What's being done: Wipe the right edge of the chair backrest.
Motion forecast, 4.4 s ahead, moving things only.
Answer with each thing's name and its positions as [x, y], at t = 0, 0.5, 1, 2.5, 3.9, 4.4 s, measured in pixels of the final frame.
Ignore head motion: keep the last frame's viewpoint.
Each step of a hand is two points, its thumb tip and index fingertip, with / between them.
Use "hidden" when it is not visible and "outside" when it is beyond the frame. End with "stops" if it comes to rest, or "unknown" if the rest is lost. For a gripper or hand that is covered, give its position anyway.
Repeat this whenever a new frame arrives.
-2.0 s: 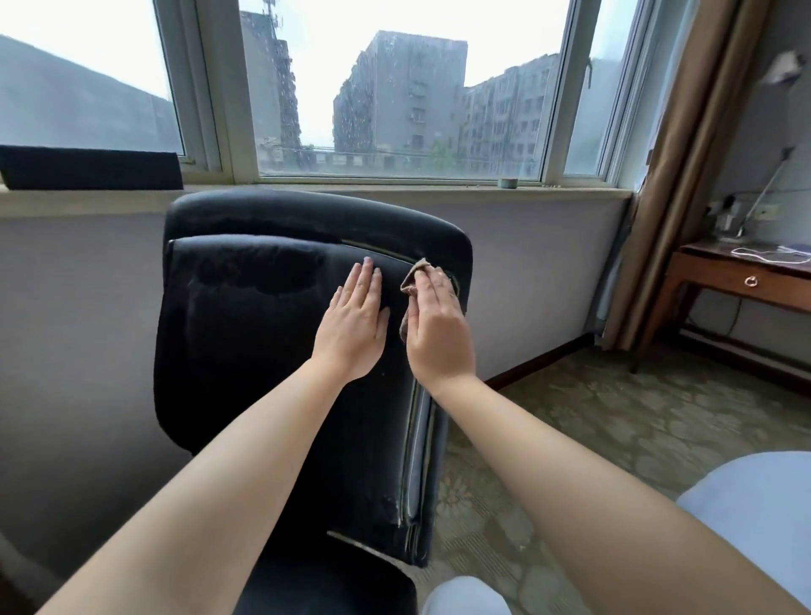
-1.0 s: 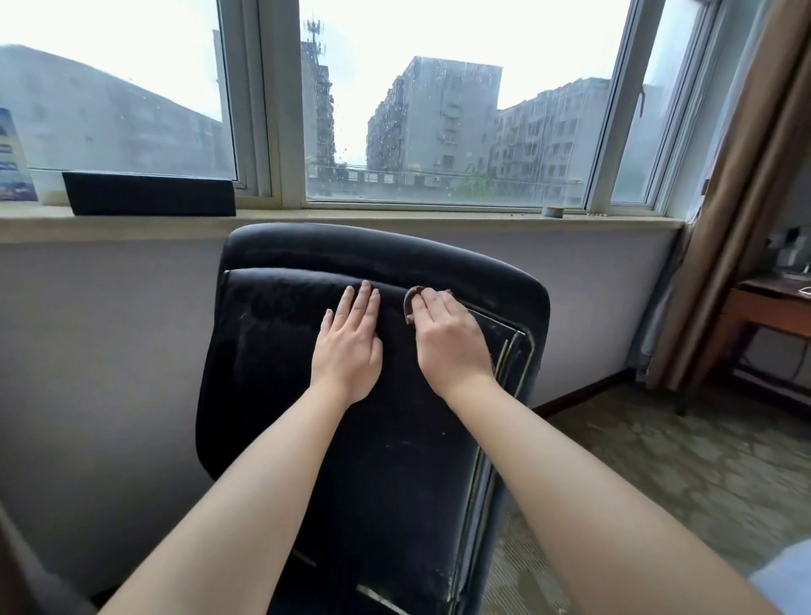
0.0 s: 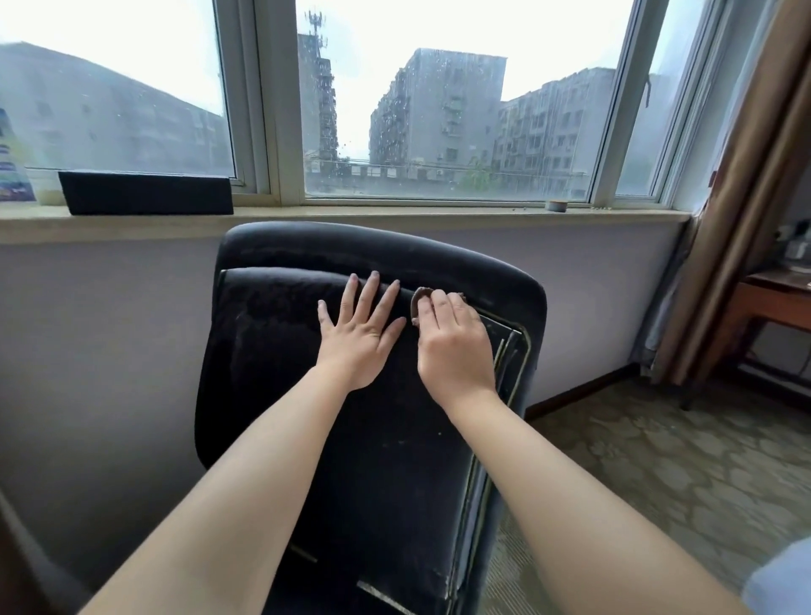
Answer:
small brown cloth: [422, 302] [437, 304] [434, 301] [463, 317] [490, 337] [496, 358]
left hand: [400, 317]/[393, 278] [397, 314]/[392, 276] [419, 310]/[418, 270] [426, 320]/[421, 280] [468, 344]/[464, 299] [461, 342]/[460, 299]
right hand: [430, 333]/[432, 302] [427, 328]/[444, 300] [430, 333]/[440, 302] [470, 354]/[475, 317] [486, 378]/[499, 339] [495, 387]/[499, 354]

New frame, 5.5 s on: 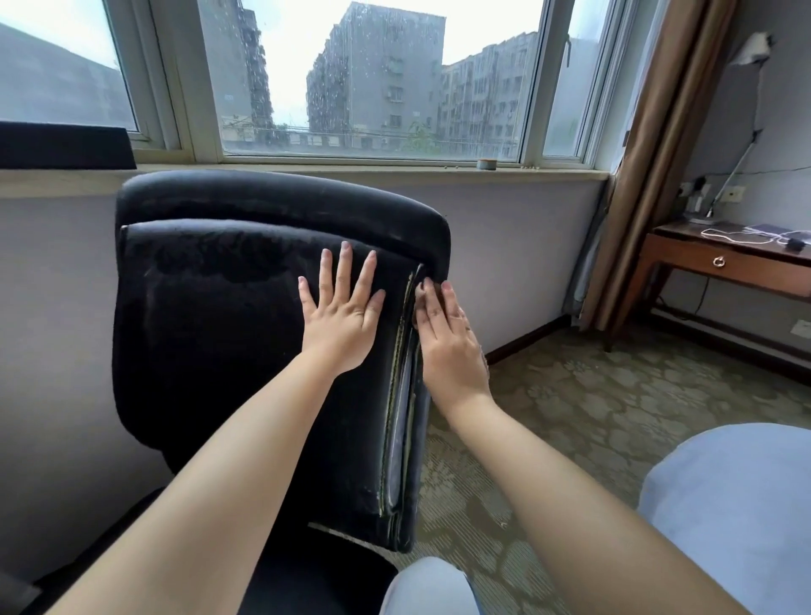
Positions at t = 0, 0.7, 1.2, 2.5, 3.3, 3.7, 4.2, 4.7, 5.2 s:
small brown cloth: [431, 302] [430, 330] [431, 358] [415, 273] [406, 338] [422, 279] [400, 304] [380, 367] [396, 341]
left hand: [377, 290]/[365, 248] [376, 291]/[364, 249] [377, 296]/[364, 254] [377, 302]/[366, 258] [376, 312]/[365, 266] [369, 331]/[366, 284] [358, 330]/[361, 285] [353, 336]/[363, 291] [351, 339]/[363, 292]
right hand: [434, 346]/[425, 302] [437, 365]/[417, 314] [443, 393]/[418, 341] [420, 299]/[419, 258] [421, 393]/[399, 339] [419, 301]/[423, 271] [388, 341]/[407, 295] [381, 402]/[382, 352] [391, 349]/[399, 329]

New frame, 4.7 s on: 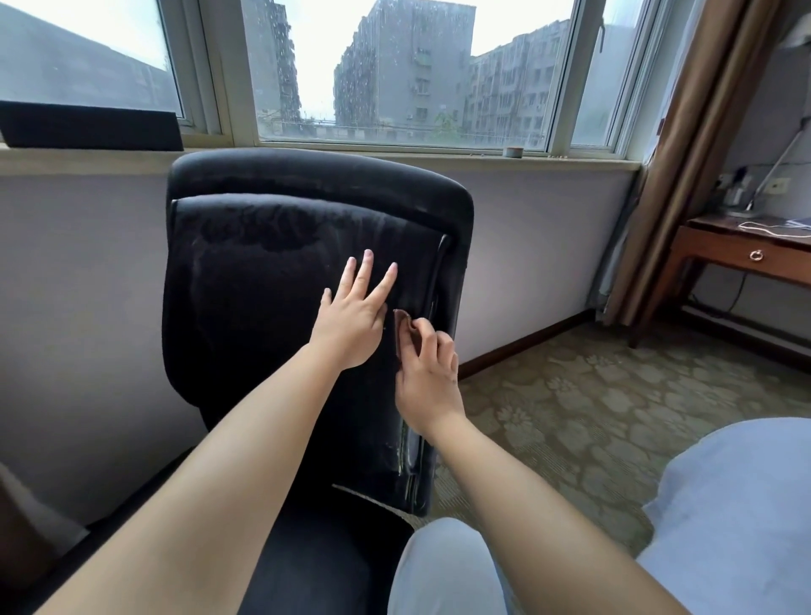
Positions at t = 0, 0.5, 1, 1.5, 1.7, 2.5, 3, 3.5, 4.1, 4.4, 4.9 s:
small brown cloth: [404, 332] [420, 307] [405, 366] [401, 357] [399, 333] [395, 324] [387, 314] [389, 357] [392, 329] [391, 371] [393, 366]
left hand: [380, 302]/[390, 260] [378, 304]/[390, 262] [379, 314]/[389, 273] [384, 316]/[388, 276] [385, 317]/[388, 276] [379, 308]/[377, 267] [366, 297]/[365, 260] [361, 299]/[352, 266] [365, 311]/[351, 278] stops
right hand: [404, 364]/[407, 318] [415, 314]/[423, 296] [409, 387]/[412, 352] [396, 378]/[407, 347] [416, 353]/[410, 325] [404, 350]/[407, 314] [393, 336]/[401, 299] [385, 366]/[403, 340] [394, 326]/[402, 317] [392, 367]/[396, 356] [396, 360]/[393, 359]

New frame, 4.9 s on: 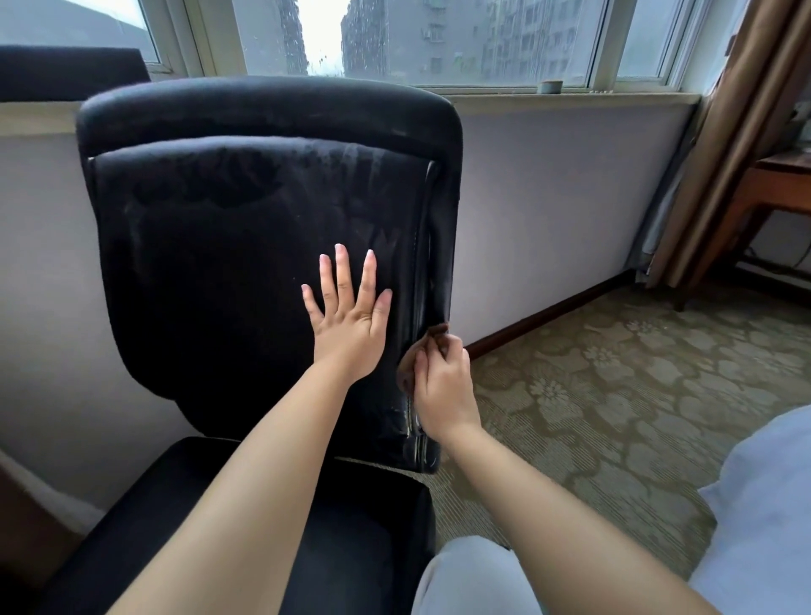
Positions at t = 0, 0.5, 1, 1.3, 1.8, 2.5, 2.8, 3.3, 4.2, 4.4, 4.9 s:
small brown cloth: [419, 355] [416, 357] [416, 254] [413, 364] [416, 286] [415, 305] [409, 378] [394, 345] [398, 402] [393, 376] [392, 363]
left hand: [384, 290]/[363, 250] [382, 290]/[363, 251] [388, 292]/[368, 248] [390, 294]/[368, 251] [385, 299]/[367, 254] [385, 303]/[365, 260] [381, 297]/[360, 259] [360, 289]/[338, 250] [357, 295]/[347, 259] stops
right hand: [422, 349]/[419, 345] [419, 346]/[417, 345] [417, 248]/[426, 231] [415, 354]/[420, 348] [415, 290]/[423, 265] [411, 307]/[421, 286] [409, 375]/[410, 368] [394, 340]/[398, 326] [386, 403]/[405, 374] [381, 373]/[404, 352] [378, 357]/[402, 337]

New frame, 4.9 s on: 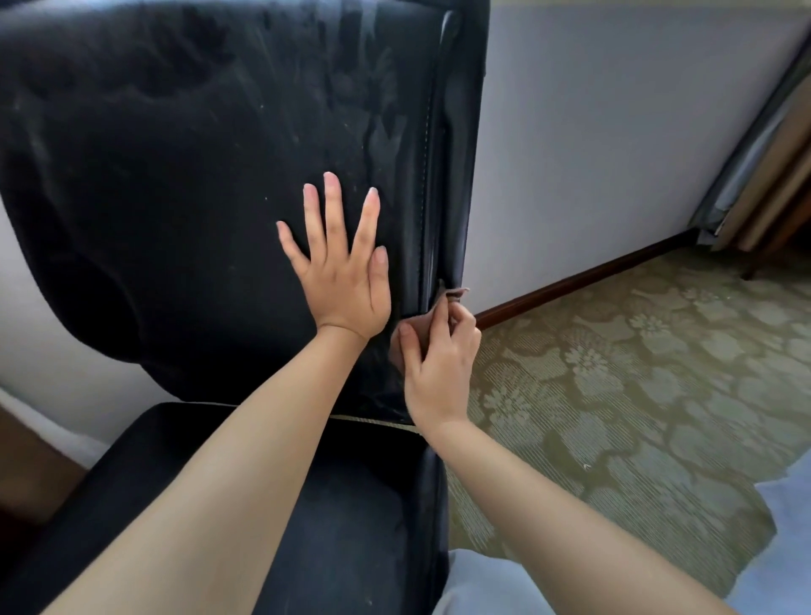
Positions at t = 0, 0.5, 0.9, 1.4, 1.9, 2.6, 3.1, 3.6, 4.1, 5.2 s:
small brown cloth: [422, 327] [424, 302] [425, 365] [433, 339] [420, 343] [432, 319] [432, 300] [425, 358] [429, 385] [392, 383]
left hand: [374, 234]/[365, 182] [375, 235]/[366, 183] [374, 237]/[363, 187] [375, 239]/[363, 188] [373, 238]/[363, 188] [375, 237]/[363, 187] [375, 237]/[362, 185] [374, 239]/[360, 187] [376, 239]/[360, 186] [380, 251]/[363, 196]
right hand: [404, 319]/[436, 294] [418, 297]/[439, 272] [420, 353]/[436, 321] [423, 344]/[435, 306] [413, 352]/[421, 309] [423, 323]/[423, 279] [420, 310]/[431, 258] [420, 359]/[434, 320] [428, 379]/[432, 345] [431, 351]/[419, 362]

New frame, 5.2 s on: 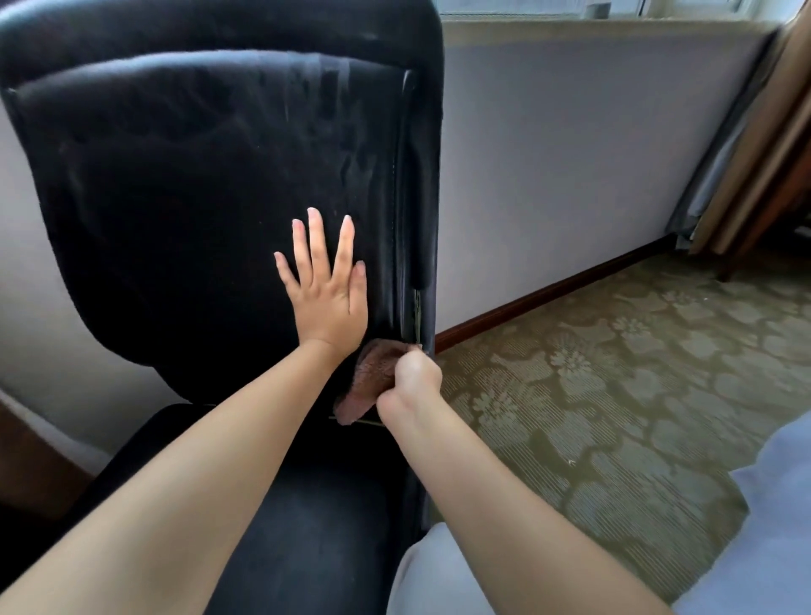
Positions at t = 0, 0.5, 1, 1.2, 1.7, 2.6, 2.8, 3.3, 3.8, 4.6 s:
small brown cloth: [373, 377] [390, 398] [437, 406] [436, 386] [431, 263] [426, 322] [423, 347] [422, 366] [418, 337] [415, 353]
left hand: [354, 260]/[338, 216] [357, 259]/[335, 216] [375, 348]/[367, 263] [360, 342]/[370, 261] [390, 293]/[378, 245] [385, 281]/[372, 239] stops
right hand: [405, 347]/[396, 358] [413, 385]/[409, 377] [466, 390]/[449, 385] [449, 373]/[431, 367] [425, 280]/[431, 253] [415, 340]/[403, 324] [407, 362]/[404, 342] [408, 372]/[399, 366] [413, 357]/[409, 329] [419, 362]/[413, 339]

